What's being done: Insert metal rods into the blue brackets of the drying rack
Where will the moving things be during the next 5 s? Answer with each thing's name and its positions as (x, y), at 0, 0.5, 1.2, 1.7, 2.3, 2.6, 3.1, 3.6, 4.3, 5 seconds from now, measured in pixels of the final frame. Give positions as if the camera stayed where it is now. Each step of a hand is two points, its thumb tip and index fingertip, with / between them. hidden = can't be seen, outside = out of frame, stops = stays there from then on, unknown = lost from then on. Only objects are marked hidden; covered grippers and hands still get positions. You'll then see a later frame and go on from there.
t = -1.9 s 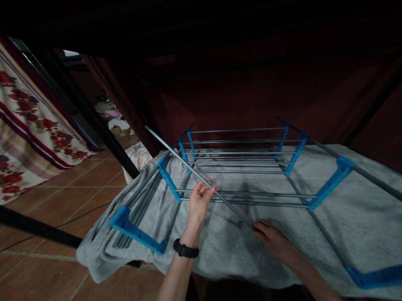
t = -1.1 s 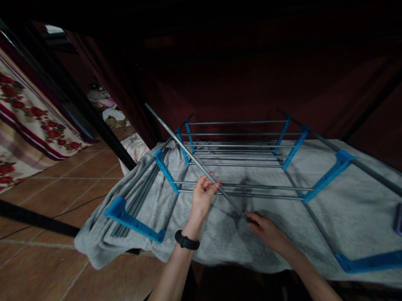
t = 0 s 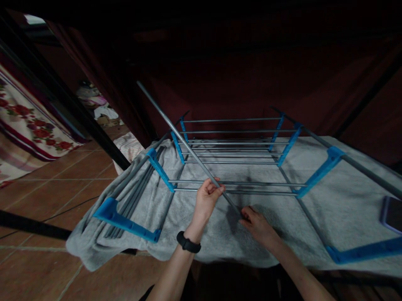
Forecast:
long gray metal rod: (192, 151) (196, 146) (202, 140) (197, 140) (203, 133) (200, 128) (223, 131) (255, 140) (245, 182) (238, 193)
left hand: (226, 187)/(220, 181) (233, 194)/(227, 188) (236, 200)/(230, 193) (237, 203)/(230, 195) (237, 207)/(229, 190) (233, 203)/(224, 184) (234, 210)/(229, 191) (218, 218)/(225, 200) (191, 215)/(197, 209) (177, 208)/(185, 202)
right hand: (242, 221)/(242, 220) (239, 217)/(235, 219) (235, 220)/(239, 223) (235, 213)/(231, 214) (235, 213)/(235, 215) (234, 213)/(234, 209) (247, 200)/(246, 199) (265, 191)/(264, 189) (280, 187)/(275, 180) (291, 183)/(289, 183)

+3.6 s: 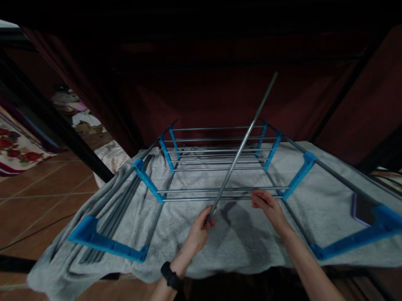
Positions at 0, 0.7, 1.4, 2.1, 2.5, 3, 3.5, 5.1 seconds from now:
long gray metal rod: (242, 147) (235, 188) (228, 200) (239, 201) (241, 201) (236, 201) (228, 200) (227, 198)
left hand: (210, 228)/(216, 208) (181, 227)/(187, 219) (167, 221)/(176, 213) (174, 207)/(171, 200) (173, 201)/(170, 200) (167, 199)/(164, 200) (185, 196)/(181, 197) (202, 196)/(199, 197)
right hand: (253, 196)/(253, 194) (266, 192)/(262, 185) (276, 187)/(275, 187) (285, 198)/(286, 199) (284, 200)/(286, 201) (291, 207)/(294, 202) stops

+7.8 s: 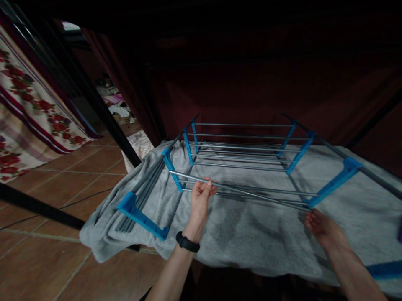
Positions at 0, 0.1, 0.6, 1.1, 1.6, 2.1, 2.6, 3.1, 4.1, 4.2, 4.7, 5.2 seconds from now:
long gray metal rod: (241, 191) (237, 190) (229, 187) (216, 183) (204, 178) (198, 171) (193, 157) (202, 141) (216, 138) (220, 136) (244, 133) (296, 125)
left hand: (212, 181)/(209, 181) (213, 181)/(209, 181) (214, 179)/(210, 178) (214, 179)/(212, 178) (220, 182)/(216, 180) (233, 191)/(227, 187) (245, 202)/(240, 198) (245, 211)/(243, 205) (243, 215)/(243, 206) (242, 215)/(243, 206) (239, 219)/(244, 208) (224, 214)/(230, 207)
right hand: (311, 214)/(313, 212) (309, 214)/(311, 212) (300, 213)/(302, 211) (285, 213)/(286, 210) (270, 216)/(276, 217) unknown

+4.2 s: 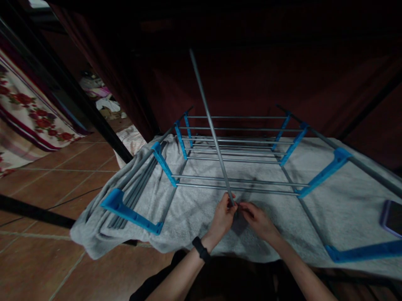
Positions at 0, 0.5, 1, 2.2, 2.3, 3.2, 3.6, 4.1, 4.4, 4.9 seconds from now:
long gray metal rod: (212, 130) (237, 126) (289, 116) (244, 186) (244, 189) (249, 198) (250, 200) stops
left hand: (236, 208)/(236, 199) (232, 212)/(237, 201) (217, 208)/(223, 201) (190, 199)/(193, 196) (190, 199)/(192, 196) (196, 203)/(204, 201) (206, 205)/(212, 204) stops
right hand: (243, 213)/(237, 206) (258, 197)/(256, 194) (277, 190)/(275, 187) (297, 185)/(296, 181) (299, 185)/(299, 182) (305, 196)/(305, 197) (305, 200)/(306, 198) (304, 199)/(304, 197) unknown

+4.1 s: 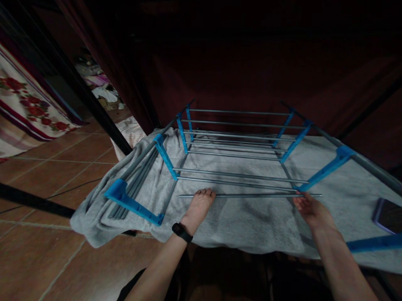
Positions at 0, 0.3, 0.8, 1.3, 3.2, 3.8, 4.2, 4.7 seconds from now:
long gray metal rod: (250, 196) (251, 195) (251, 196) (252, 195) (244, 190) stops
left hand: (208, 199)/(213, 199) (208, 199)/(214, 199) (206, 198)/(212, 197) (196, 195)/(203, 193) (180, 182)/(179, 182) (181, 183)/(181, 181) (185, 184)/(185, 181) (191, 184)/(190, 181)

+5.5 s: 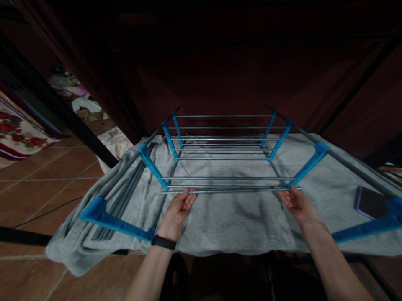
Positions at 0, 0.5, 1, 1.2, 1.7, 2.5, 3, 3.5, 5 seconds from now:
left hand: (187, 192)/(185, 190) (186, 192)/(183, 191) (188, 193)/(185, 191) (187, 192)/(184, 190) (190, 190)/(188, 190) (200, 185)/(195, 186) (201, 186)/(196, 187) (201, 185)/(196, 187) (179, 181)/(180, 182)

